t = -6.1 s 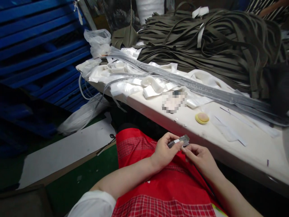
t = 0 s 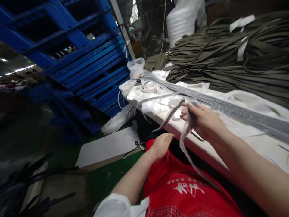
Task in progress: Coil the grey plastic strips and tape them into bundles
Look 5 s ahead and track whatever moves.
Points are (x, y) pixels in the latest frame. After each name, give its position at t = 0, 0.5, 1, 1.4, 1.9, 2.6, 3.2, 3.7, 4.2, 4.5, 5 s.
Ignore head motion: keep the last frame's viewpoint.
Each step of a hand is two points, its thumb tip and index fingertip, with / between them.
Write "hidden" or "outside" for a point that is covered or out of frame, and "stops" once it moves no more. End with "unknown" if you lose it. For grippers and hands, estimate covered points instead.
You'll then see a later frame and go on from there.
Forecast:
grey plastic strip: (186, 115) (162, 139) (163, 155) (171, 154) (181, 156) (173, 139) (159, 122) (185, 137) (191, 141) (185, 129) (187, 142)
left hand: (172, 136)/(175, 136) (168, 138)/(173, 142) (167, 149)/(172, 158) (172, 154)/(173, 165) (181, 158)/(180, 174) (171, 133)/(175, 133) (158, 119)/(164, 120) unknown
right hand: (186, 103)/(183, 105) (162, 129)/(159, 132) (170, 138)/(168, 140) (178, 141)/(177, 146) (189, 161)/(186, 150) (184, 165)/(188, 169) unknown

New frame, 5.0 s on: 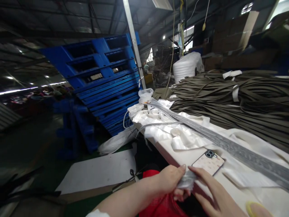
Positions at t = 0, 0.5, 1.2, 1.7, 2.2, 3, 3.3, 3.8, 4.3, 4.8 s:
grey plastic strip: (186, 180) (179, 167) (174, 170) (173, 170) (188, 174) (205, 212) outside outside outside outside
left hand: (185, 164)/(189, 194) (188, 176)/(181, 173) (170, 149)/(176, 171) (171, 149)/(177, 168) (177, 155)/(189, 165) (200, 194)/(204, 193) outside (210, 206)/(214, 214) (210, 204)/(212, 211) (208, 203)/(213, 212)
right hand: (195, 185)/(189, 167) (202, 185)/(198, 191) (193, 180)/(192, 194) (193, 178)/(192, 189) (193, 178)/(186, 181) (205, 216)/(204, 213) outside outside outside outside

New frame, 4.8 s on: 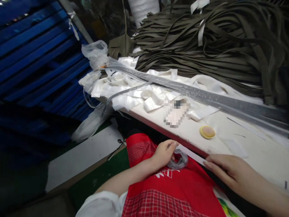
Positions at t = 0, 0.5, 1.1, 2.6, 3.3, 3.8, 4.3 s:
grey plastic strip: (178, 159) (177, 160) (178, 162) (179, 164) (171, 156) (185, 148) (200, 157)
white paper strip: (191, 155) (179, 153) (180, 158) (177, 156) (175, 149) (197, 146) (224, 160)
left hand: (177, 142)/(180, 145) (178, 146)/(182, 146) (183, 153)/(180, 155) (181, 155)/(176, 151) (180, 148)/(182, 147) (190, 142)/(187, 137) (204, 151)/(199, 145)
right hand: (206, 165)/(210, 171) (186, 160)/(191, 166) (181, 147)/(183, 153) (178, 154)/(180, 155) (182, 155)/(175, 145) outside outside

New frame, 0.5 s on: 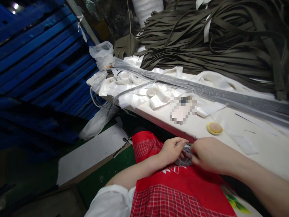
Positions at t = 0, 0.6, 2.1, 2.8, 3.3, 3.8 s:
grey plastic strip: (184, 155) (186, 157) (187, 159) (179, 151) (192, 143) (209, 151)
white paper strip: (188, 146) (189, 151) (186, 149) (184, 142) (206, 138) (234, 151)
left hand: (185, 141)/(189, 142) (190, 148)/(187, 151) (189, 151)/(183, 147) (188, 143)/(189, 142) (197, 137)/(194, 133) (212, 146)/(207, 140)
right hand: (194, 155)/(199, 160) (188, 142)/(190, 149) (186, 149)/(187, 151) (190, 151)/(182, 140) outside outside

